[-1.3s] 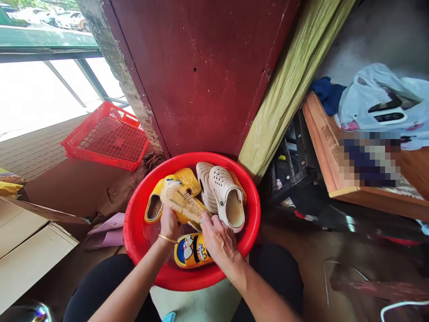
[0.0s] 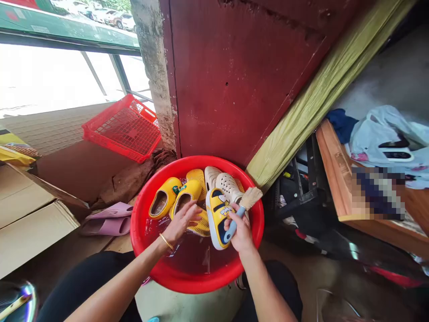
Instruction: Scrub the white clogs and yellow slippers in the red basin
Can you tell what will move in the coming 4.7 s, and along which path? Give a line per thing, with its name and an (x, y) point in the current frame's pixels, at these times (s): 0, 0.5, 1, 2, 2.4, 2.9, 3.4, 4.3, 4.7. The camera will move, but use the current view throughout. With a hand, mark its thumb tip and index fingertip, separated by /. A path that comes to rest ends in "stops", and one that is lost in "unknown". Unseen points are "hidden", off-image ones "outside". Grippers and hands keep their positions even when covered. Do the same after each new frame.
scrub brush with blue handle: (241, 210) (228, 210) (215, 209) (203, 212) (218, 210) (210, 204) (213, 199) (214, 203) (224, 199)
yellow cartoon slipper with blue insole: (219, 217) (200, 206) (201, 216) (193, 210) (186, 216) (190, 226) (189, 230) (189, 230) (195, 236)
left hand: (198, 208)/(201, 202) (195, 210)/(192, 204) (203, 240)/(202, 210) (185, 223)/(190, 207) (183, 212)/(185, 200) (192, 211)/(192, 210) (192, 218)/(193, 219) (190, 217)/(194, 205) (189, 230)/(200, 213)
right hand: (228, 214)/(231, 207) (216, 224)/(219, 212) (215, 232)/(215, 212) (213, 235)/(207, 217) (226, 229)/(223, 212) (218, 225)/(218, 208) (222, 221)/(222, 204) (225, 227)/(224, 209) (229, 221)/(228, 204)

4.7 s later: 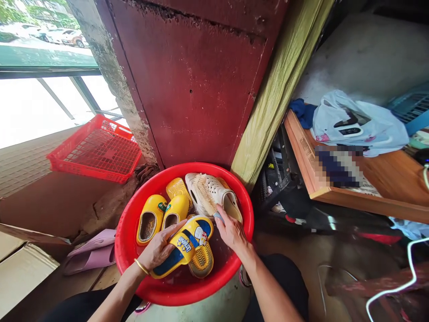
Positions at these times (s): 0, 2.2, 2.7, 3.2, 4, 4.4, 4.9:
scrub brush with blue handle: (210, 201) (198, 227) (198, 238) (194, 250) (206, 251) (212, 239) (210, 217)
yellow cartoon slipper with blue insole: (183, 245) (187, 207) (187, 213) (183, 213) (184, 212) (177, 215) (193, 223)
left hand: (178, 240)/(188, 220) (188, 217)/(185, 207) (186, 217)/(186, 211) (180, 214)/(183, 214) (182, 215)/(186, 214) (179, 215)/(182, 212) (200, 249)/(192, 222)
right hand: (218, 221)/(215, 206) (197, 230)/(194, 219) (203, 251)/(197, 237) (197, 258)/(192, 242) (210, 260)/(204, 245) (224, 247)/(211, 234) (216, 231)/(213, 215)

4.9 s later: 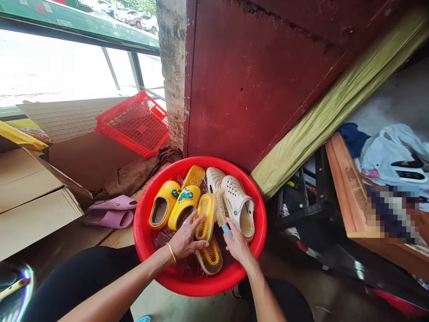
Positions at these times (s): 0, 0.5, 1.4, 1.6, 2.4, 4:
scrub brush with blue handle: (223, 217) (215, 214) (197, 230) (216, 211) (205, 231) (229, 201)
yellow cartoon slipper with blue insole: (205, 217) (204, 220) (205, 217) (202, 219) (195, 229) (197, 227)
left hand: (208, 246)/(204, 216) (205, 232)/(200, 223) (181, 209)/(197, 217) (199, 216)/(197, 214) (195, 229)/(196, 219) (187, 232)/(193, 213)
right hand: (226, 233)/(225, 215) (226, 238)/(222, 219) (208, 247)/(204, 228) (221, 232)/(220, 215) (214, 248)/(209, 231) (227, 221)/(230, 208)

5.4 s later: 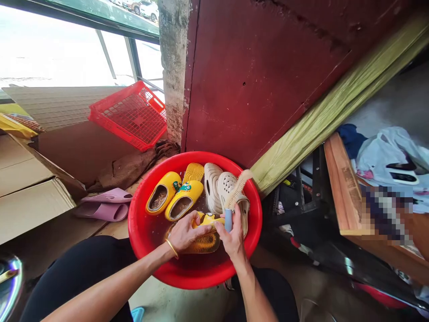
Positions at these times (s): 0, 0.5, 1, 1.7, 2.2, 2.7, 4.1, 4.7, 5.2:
scrub brush with blue handle: hidden (227, 200) (223, 205) (222, 206) (234, 199) (210, 210) (207, 215) (191, 217) (206, 210)
yellow slipper with green dinosaur: (184, 199) (184, 199) (184, 199) (184, 199) (184, 199) (196, 202) (191, 232) (199, 238) (189, 233)
yellow cartoon slipper with blue insole: (205, 224) (206, 227) (205, 227) (205, 228) (196, 173) (184, 182) stops
left hand: (210, 227)/(197, 227) (207, 229)/(198, 226) (205, 231)/(196, 228) (204, 230)/(196, 228) (195, 182)/(193, 182) (188, 204)/(189, 191) (181, 225)/(187, 211) (179, 229)/(184, 209) (184, 238)/(183, 216)

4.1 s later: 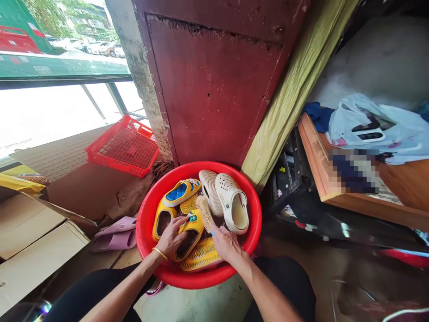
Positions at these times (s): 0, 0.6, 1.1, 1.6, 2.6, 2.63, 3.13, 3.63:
scrub brush with blue handle: (208, 218) (192, 223) (208, 214) (196, 217) (201, 208) (204, 207) (205, 207) (209, 203)
left hand: (186, 232)/(189, 219) (183, 236)/(185, 218) (189, 243)/(186, 224) unknown
right hand: (215, 239)/(208, 224) (207, 240)/(198, 228) (215, 230)/(211, 218) (208, 240)/(200, 226) (210, 235)/(202, 219) (212, 233)/(204, 218) (213, 229)/(207, 214) (217, 227)/(212, 213)

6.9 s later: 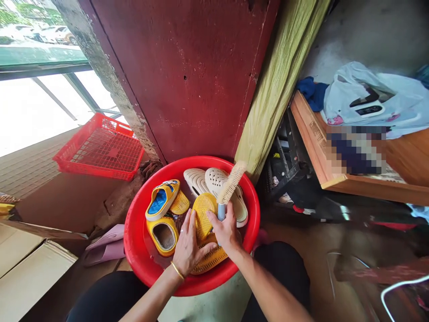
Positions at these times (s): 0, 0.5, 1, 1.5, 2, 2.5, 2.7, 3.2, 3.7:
scrub brush with blue handle: (227, 190) (195, 210) (190, 248) (204, 231) (196, 246) (201, 243) (207, 238) (212, 215) (202, 218)
yellow slipper with green dinosaur: (204, 216) (182, 217) (172, 214) (187, 215) (184, 212) (181, 209) (179, 207) (176, 199) (167, 192)
left hand: (212, 242)/(195, 212) (179, 212)/(185, 210) (158, 212)/(173, 207) (181, 211)/(187, 207) unknown
right hand: (210, 212)/(220, 197) (206, 232)/(200, 216) (205, 264)/(191, 249) (199, 233)/(191, 223) (201, 254)/(191, 239) (206, 250)/(195, 236) (221, 249)/(208, 241) (223, 232)/(214, 215) (215, 254)/(211, 215)

